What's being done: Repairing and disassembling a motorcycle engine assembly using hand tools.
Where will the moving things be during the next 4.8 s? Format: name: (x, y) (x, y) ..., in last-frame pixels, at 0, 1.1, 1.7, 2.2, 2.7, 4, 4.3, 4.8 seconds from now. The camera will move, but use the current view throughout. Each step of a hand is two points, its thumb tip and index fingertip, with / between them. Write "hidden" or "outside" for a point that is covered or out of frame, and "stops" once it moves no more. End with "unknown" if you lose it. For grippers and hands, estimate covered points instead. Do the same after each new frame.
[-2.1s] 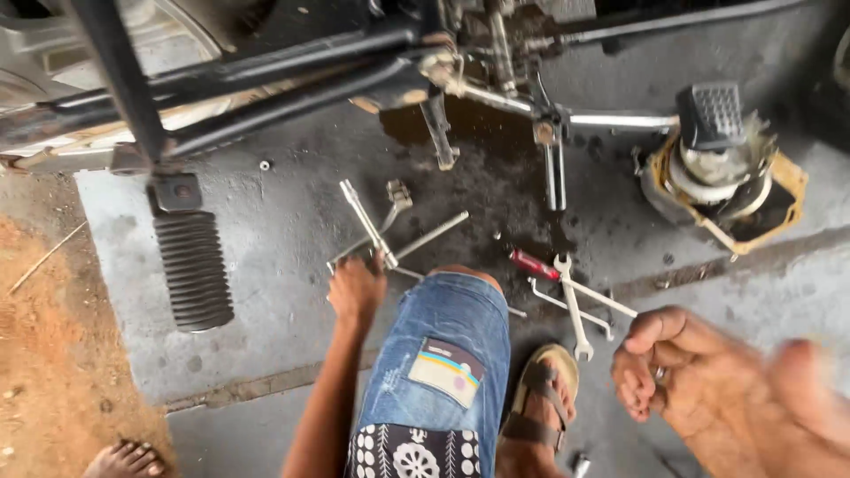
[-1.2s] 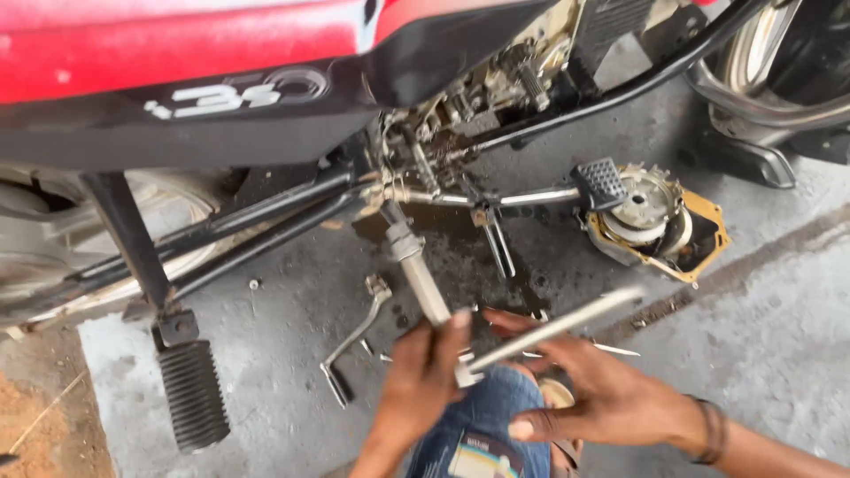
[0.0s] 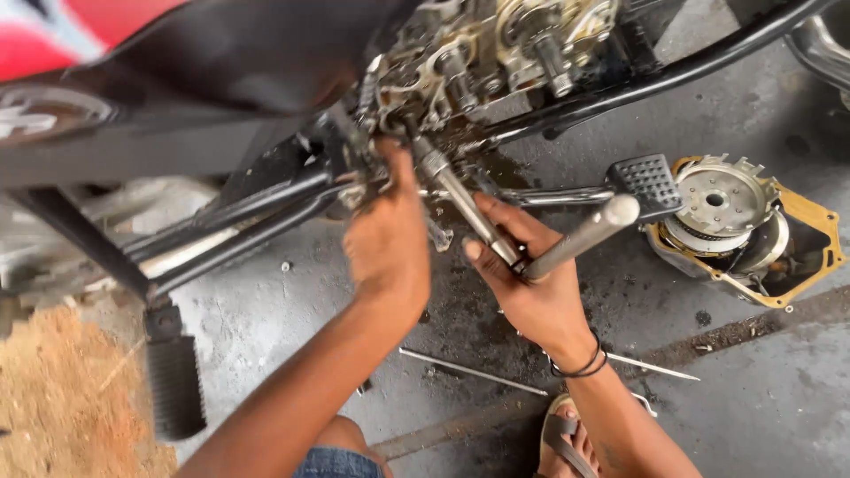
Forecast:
steel T-handle socket wrench: (523, 268) (565, 295) (545, 307) (486, 270) (482, 265) (454, 251) (454, 254) (448, 246)
left hand: (378, 219)/(367, 145) (426, 207)/(386, 170) (411, 157)/(381, 128) (415, 148)/(386, 140) (380, 163)/(413, 166) (546, 251)/(529, 197) (536, 242)/(532, 221) (533, 236)/(518, 209)
right hand: (461, 250)/(473, 202) (500, 278)/(507, 231) (486, 290)/(488, 249) (455, 254)/(459, 217) (443, 248)/(441, 225) (408, 220)/(412, 196) (406, 223)/(416, 196) (412, 242)/(420, 204)

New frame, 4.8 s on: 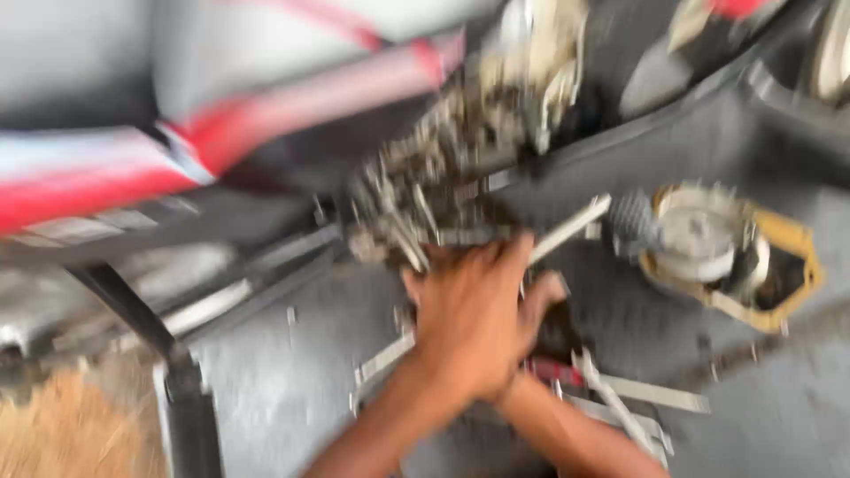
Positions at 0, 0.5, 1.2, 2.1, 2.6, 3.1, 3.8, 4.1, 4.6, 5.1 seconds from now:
steel T-handle socket wrench: (458, 295) (465, 294) (463, 307) (438, 301) (413, 315) (423, 326) (437, 307) (431, 309) (433, 323) (452, 308)
left hand: (546, 287)/(528, 260) (446, 333)/(405, 251) (461, 332)/(399, 246) (465, 283)/(376, 237) (453, 287)/(365, 240) (438, 292)/(362, 246) (455, 275)/(430, 245) (467, 286)/(427, 239) (458, 296)/(424, 249) (470, 299)/(435, 244)
right hand: (420, 290)/(426, 251) (435, 278)/(419, 244) (423, 279)/(414, 243) (417, 272)/(410, 254) (401, 310)/(401, 256) (586, 167)/(517, 206) (500, 216)/(487, 224) (359, 282)/(331, 288) (427, 275)/(380, 249) outside/(243, 405)

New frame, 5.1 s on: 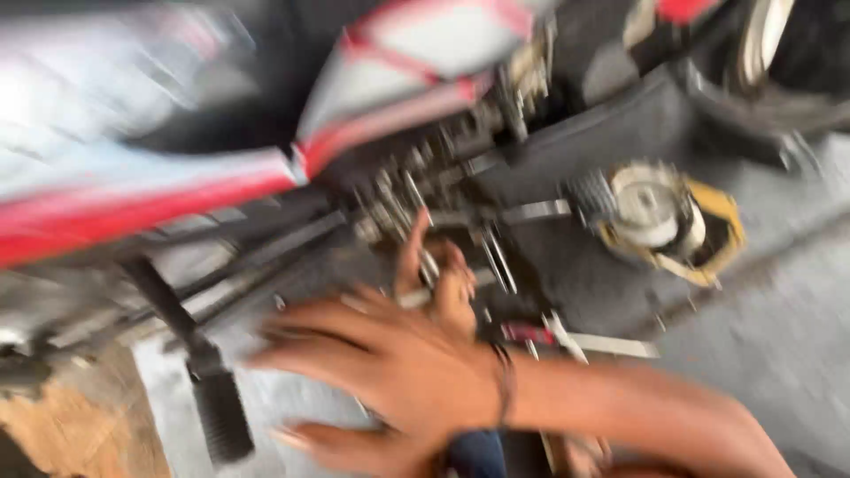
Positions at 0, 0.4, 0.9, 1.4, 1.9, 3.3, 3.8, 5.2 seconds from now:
steel T-handle socket wrench: (438, 287) (421, 280) (430, 280) (429, 281) (413, 289) (436, 279) (431, 285) (426, 293)
left hand: (454, 276)/(417, 232) (423, 252)/(368, 224) (439, 266)/(359, 223) (436, 268)/(361, 220) (442, 264)/(367, 222) (459, 276)/(398, 231) (465, 264)/(414, 212) (398, 275)/(394, 223)
right hand: (303, 435)/(275, 368) (402, 286)/(401, 255) (506, 203)/(461, 191) (483, 139)/(441, 176) (376, 237)/(360, 270) (357, 229)/(338, 251) (287, 327)/(322, 345) (354, 341)/(374, 321)

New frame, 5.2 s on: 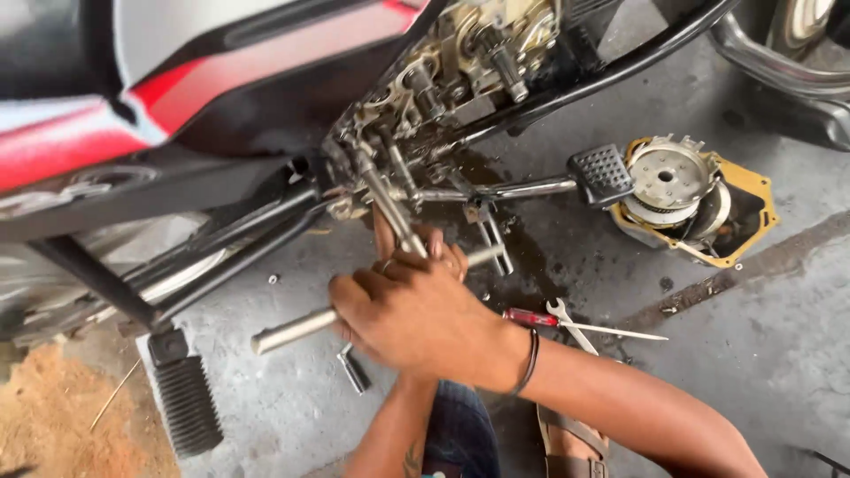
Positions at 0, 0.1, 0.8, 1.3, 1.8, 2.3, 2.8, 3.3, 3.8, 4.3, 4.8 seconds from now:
steel T-handle socket wrench: (418, 276) (415, 287) (423, 261) (419, 247) (429, 238) (424, 253) (409, 245) (395, 242) (404, 275) (393, 274) (401, 277)
left hand: (389, 255)/(388, 196) (404, 253)/(390, 203) (450, 246)/(352, 189) (446, 238)/(352, 177) (442, 237)/(349, 178) (420, 251)/(352, 179) (425, 242)/(346, 174) (427, 243)/(360, 193) (422, 262)/(406, 241) (370, 258)/(363, 198) (390, 439)/(367, 403)
right hand: (336, 328)/(358, 307) (333, 329)/(357, 307) (479, 183)/(484, 220) (462, 171)/(476, 205) (475, 165)/(475, 200) (584, 121)/(558, 147) (572, 68)/(534, 140) (261, 316)/(301, 305) (342, 381)/(325, 360) (396, 237)/(383, 243) (358, 249)/(353, 235)

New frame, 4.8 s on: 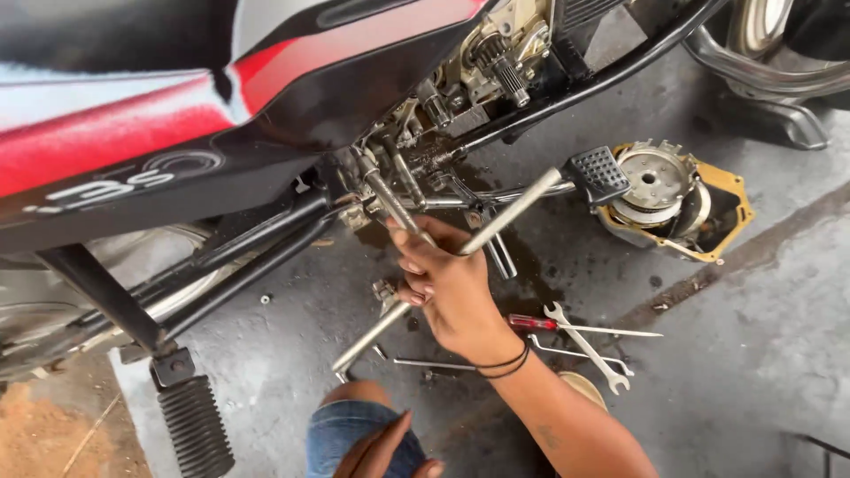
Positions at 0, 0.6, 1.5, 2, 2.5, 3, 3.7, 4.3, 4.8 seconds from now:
steel T-handle socket wrench: (445, 268) (424, 277) (445, 274) (434, 283) (451, 271) (449, 286) (467, 244) (525, 240) (515, 234)
left hand: (422, 445)/(394, 412) (379, 302)/(372, 308) (408, 322)/(395, 310) (430, 334)/(405, 303) (455, 286)/(445, 273) (401, 312)/(396, 291) (421, 247)/(420, 207) (425, 242)/(428, 232) (401, 239)/(395, 223)
right hand: (405, 240)/(394, 231) (428, 263)/(417, 190) (413, 242)/(408, 235) (421, 249)/(397, 203) (457, 300)/(504, 217) (443, 271)/(420, 213) (461, 261)/(443, 199) (480, 232)/(463, 227) (468, 220)/(459, 203)

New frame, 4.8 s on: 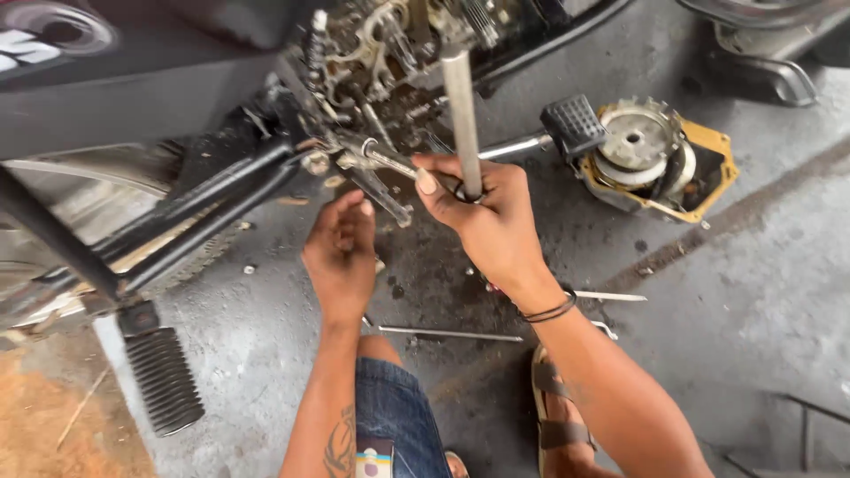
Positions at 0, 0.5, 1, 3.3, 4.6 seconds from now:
steel T-handle socket wrench: (469, 193) (500, 201) (467, 226) (410, 184) (399, 212)
left hand: (364, 204)/(358, 189) (340, 148)/(344, 126) (343, 115)/(341, 107) (380, 121)/(379, 98) (350, 146)/(373, 156)
right hand: (417, 177)/(412, 162) (446, 184)/(437, 177) (436, 205)/(423, 189) (400, 179)/(400, 149) (378, 195)/(367, 172)

